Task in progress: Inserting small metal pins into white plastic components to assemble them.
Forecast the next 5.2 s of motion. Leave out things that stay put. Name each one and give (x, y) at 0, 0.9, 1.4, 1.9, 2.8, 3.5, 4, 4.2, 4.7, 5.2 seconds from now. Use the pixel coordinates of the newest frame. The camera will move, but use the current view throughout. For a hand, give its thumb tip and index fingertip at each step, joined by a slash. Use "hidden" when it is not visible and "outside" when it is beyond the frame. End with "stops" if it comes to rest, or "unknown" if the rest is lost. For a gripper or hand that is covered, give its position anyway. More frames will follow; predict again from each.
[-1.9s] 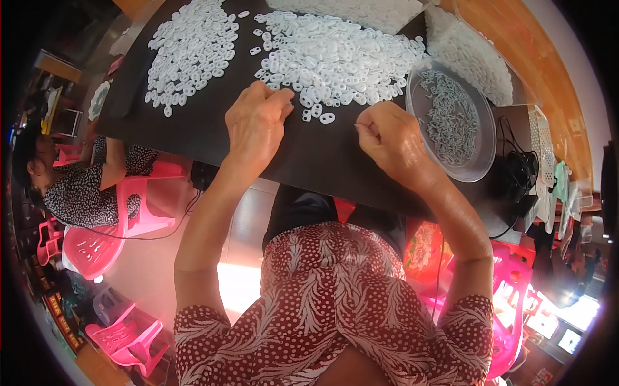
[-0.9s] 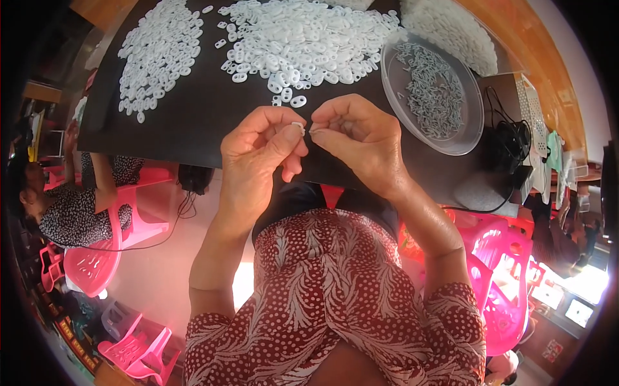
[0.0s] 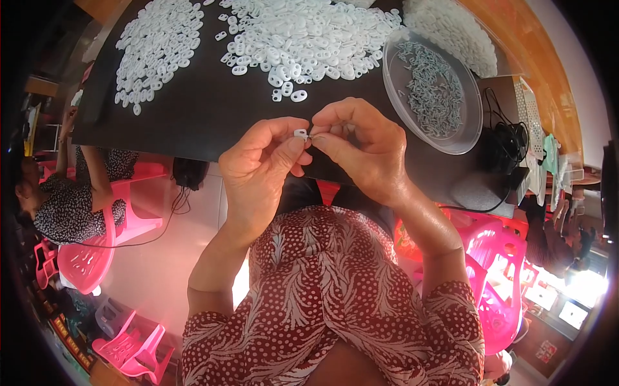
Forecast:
small white plastic insert: (301, 134) (300, 138) (301, 141) (295, 134) (277, 130) (295, 135) stops
white oval two-hole plastic shell: (299, 96) (299, 96) (299, 96) (299, 96) (308, 108) (311, 122) (309, 126) (310, 127) (308, 127) (302, 130)
small metal pin: (310, 136) (309, 138) (308, 139) (305, 135) (285, 128) (303, 132) (303, 134) (303, 135) (302, 135) (299, 137)
left hand: (304, 139)/(305, 125) (304, 142)/(303, 127) (303, 145)/(301, 132) (297, 138)/(297, 123) (274, 132)/(278, 122) (296, 137)/(297, 124) unknown
right hand: (319, 137)/(323, 121) (317, 139)/(318, 127) (310, 142)/(313, 132) (312, 140)/(310, 128) (314, 112)/(316, 110) (322, 121)/(316, 129) (321, 124)/(318, 134) (322, 124)/(319, 134) (318, 124)/(317, 135) (313, 131)/(313, 136)

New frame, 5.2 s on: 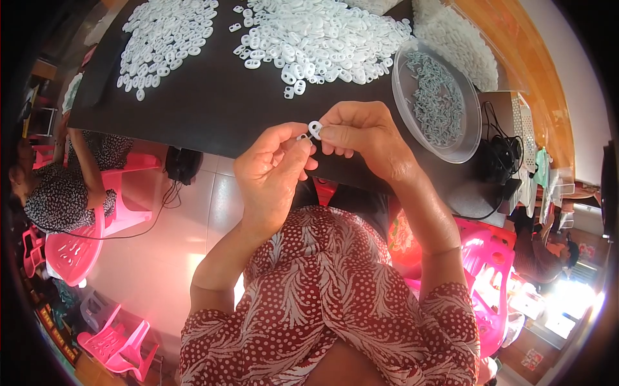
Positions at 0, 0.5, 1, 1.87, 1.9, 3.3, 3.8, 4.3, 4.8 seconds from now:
small white plastic insert: (303, 137) (304, 138) (309, 135) (314, 146) (313, 146) (310, 151) (313, 158) hidden hidden
white oval two-hole plastic shell: (315, 129) (312, 135) (310, 127) (315, 134) (314, 134) (308, 141) (314, 150) (317, 149) (341, 130)
left hand: (306, 141)/(305, 127) (309, 144)/(310, 119) (304, 132)/(307, 116) (306, 142)/(305, 123) (304, 141)/(303, 121) (298, 150)/(299, 126) (302, 158)/(303, 138) (309, 155)/(309, 139) (299, 135)/(293, 105)
right hand: (325, 131)/(324, 136) (323, 137)/(325, 141) (316, 150)/(320, 126) (319, 153)/(328, 130) (318, 154)/(327, 130) (308, 161)/(318, 133) (308, 163)/(325, 139) (313, 163)/(328, 140) (346, 137)/(354, 123)

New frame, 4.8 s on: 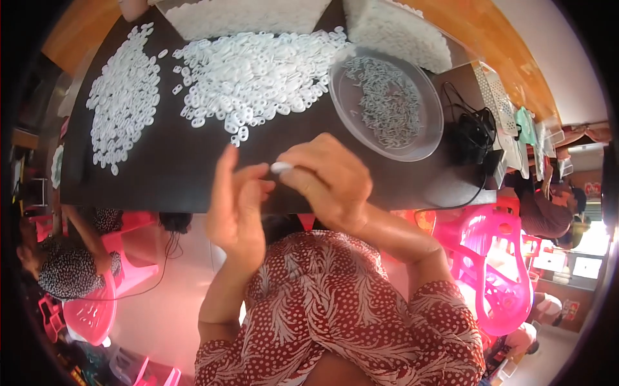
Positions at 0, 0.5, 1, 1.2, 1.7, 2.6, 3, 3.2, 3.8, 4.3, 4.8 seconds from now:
small white plastic insert: (235, 140) (241, 135) (264, 159) (271, 167) (267, 172) (279, 173) (277, 163) (268, 163) (268, 174) stops
left hand: (250, 179)/(239, 152) (238, 139)/(233, 131) (257, 161)/(258, 154) (271, 169)/(271, 155) (264, 174)/(265, 167) (275, 174)/(274, 167) (272, 165)/(272, 160) (267, 164)/(268, 160) (271, 176)/(271, 167) stops
right hand: (293, 170)/(294, 157) (449, 8)/(453, 3) (313, 142)/(311, 131) (286, 168)/(284, 164) (348, 127)/(348, 119) (366, 105)/(369, 104) (317, 153)/(315, 150) (292, 168)/(290, 162) (287, 172)/(283, 163) stops

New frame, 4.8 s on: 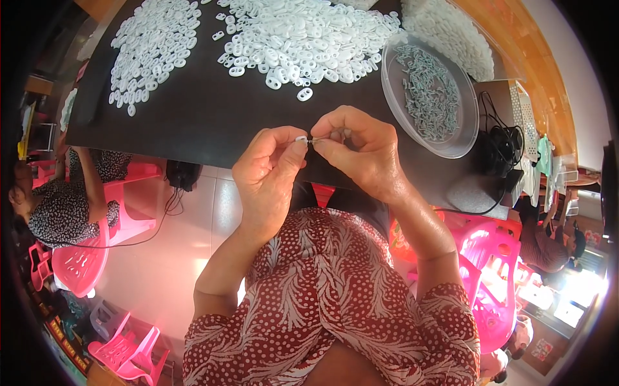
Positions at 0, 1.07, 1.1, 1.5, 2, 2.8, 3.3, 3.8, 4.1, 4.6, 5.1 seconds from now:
small metal pin: (311, 140) (310, 143) (310, 143) (309, 144) (307, 141) (302, 142) stops
left hand: (303, 145)/(305, 138) (303, 146)/(303, 141) (303, 147)/(303, 142) (302, 146)/(303, 143) (301, 146)/(303, 143) (294, 142)/(296, 138) (296, 145)/(297, 140) (296, 145)/(294, 142) (297, 145)/(296, 142) (291, 140)/(292, 133) (291, 140)/(293, 134)
right hand: (318, 143)/(319, 135) (319, 147)/(316, 138) (319, 146)/(315, 138) (318, 147)/(314, 140) (316, 144)/(313, 138) (309, 149)/(308, 139) (311, 144)/(309, 136) (309, 144)/(312, 142) (310, 140)/(311, 140) (303, 139)/(304, 129) (311, 140)/(307, 132)

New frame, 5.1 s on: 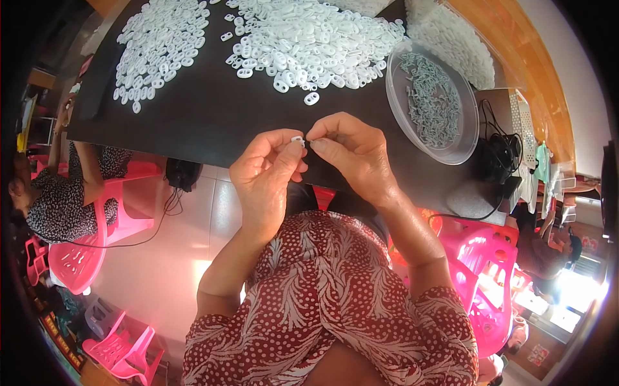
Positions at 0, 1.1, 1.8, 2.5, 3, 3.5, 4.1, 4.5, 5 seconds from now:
small white plastic insert: (297, 141) (300, 149) (304, 146) (309, 139) (302, 140) (304, 141) (305, 141) (308, 139) (319, 144)
small metal pin: (308, 141) (311, 150) (318, 147) (334, 110) hidden hidden hidden hidden hidden
small bunch of metal pins: hidden hidden hidden hidden hidden hidden hidden (437, 119) (367, 141)
left hand: (298, 143)/(299, 138) (300, 148)/(304, 143) (303, 144)/(307, 143) (309, 140)/(309, 134) (302, 141)/(301, 135) (303, 141)/(303, 137) (305, 142)/(302, 135) (307, 139)/(307, 133) (320, 145)/(320, 140)
right hand: (318, 144)/(314, 136) (316, 155)/(316, 135) (326, 149)/(324, 136) (342, 115)/(345, 106) (355, 104)/(359, 97) (419, 105)/(414, 100) (405, 98)/(408, 100) (412, 110)/(415, 105) (343, 153)/(341, 145)

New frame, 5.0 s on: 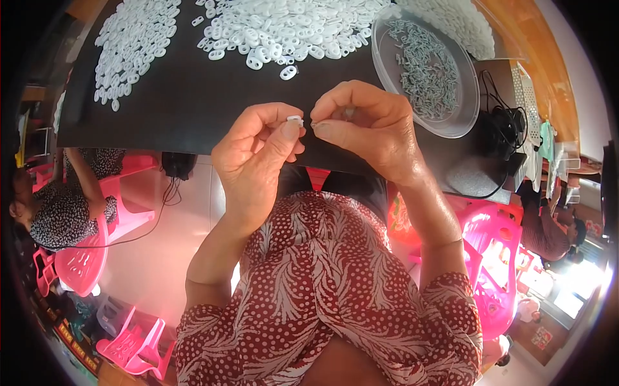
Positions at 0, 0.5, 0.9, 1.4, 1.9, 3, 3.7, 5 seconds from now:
small white plastic insert: (295, 120) (296, 128) (296, 130) (292, 129) (291, 130) (289, 131) (289, 130) (277, 118)
small metal pin: (313, 124) (306, 130) (306, 131) (302, 132) (302, 131) (299, 132) (300, 132) (286, 120)
small bunch of metal pins: (349, 113) (343, 116) (339, 117) (335, 117) (334, 118) (330, 121) hidden (318, 111)
left hand: (294, 120)/(296, 116) (299, 131)/(298, 126) (297, 136)/(295, 126) (295, 133)/(292, 127) (292, 133)/(290, 129) (292, 137)/(289, 128) (291, 134)/(289, 129) (280, 122)/(280, 118)
right hand: (323, 128)/(320, 119) (315, 130)/(318, 118) (312, 132)/(314, 122) (308, 136)/(307, 121) (306, 135)/(307, 121) (300, 135)/(304, 123) (307, 133)/(306, 118) (291, 124)/(293, 111)

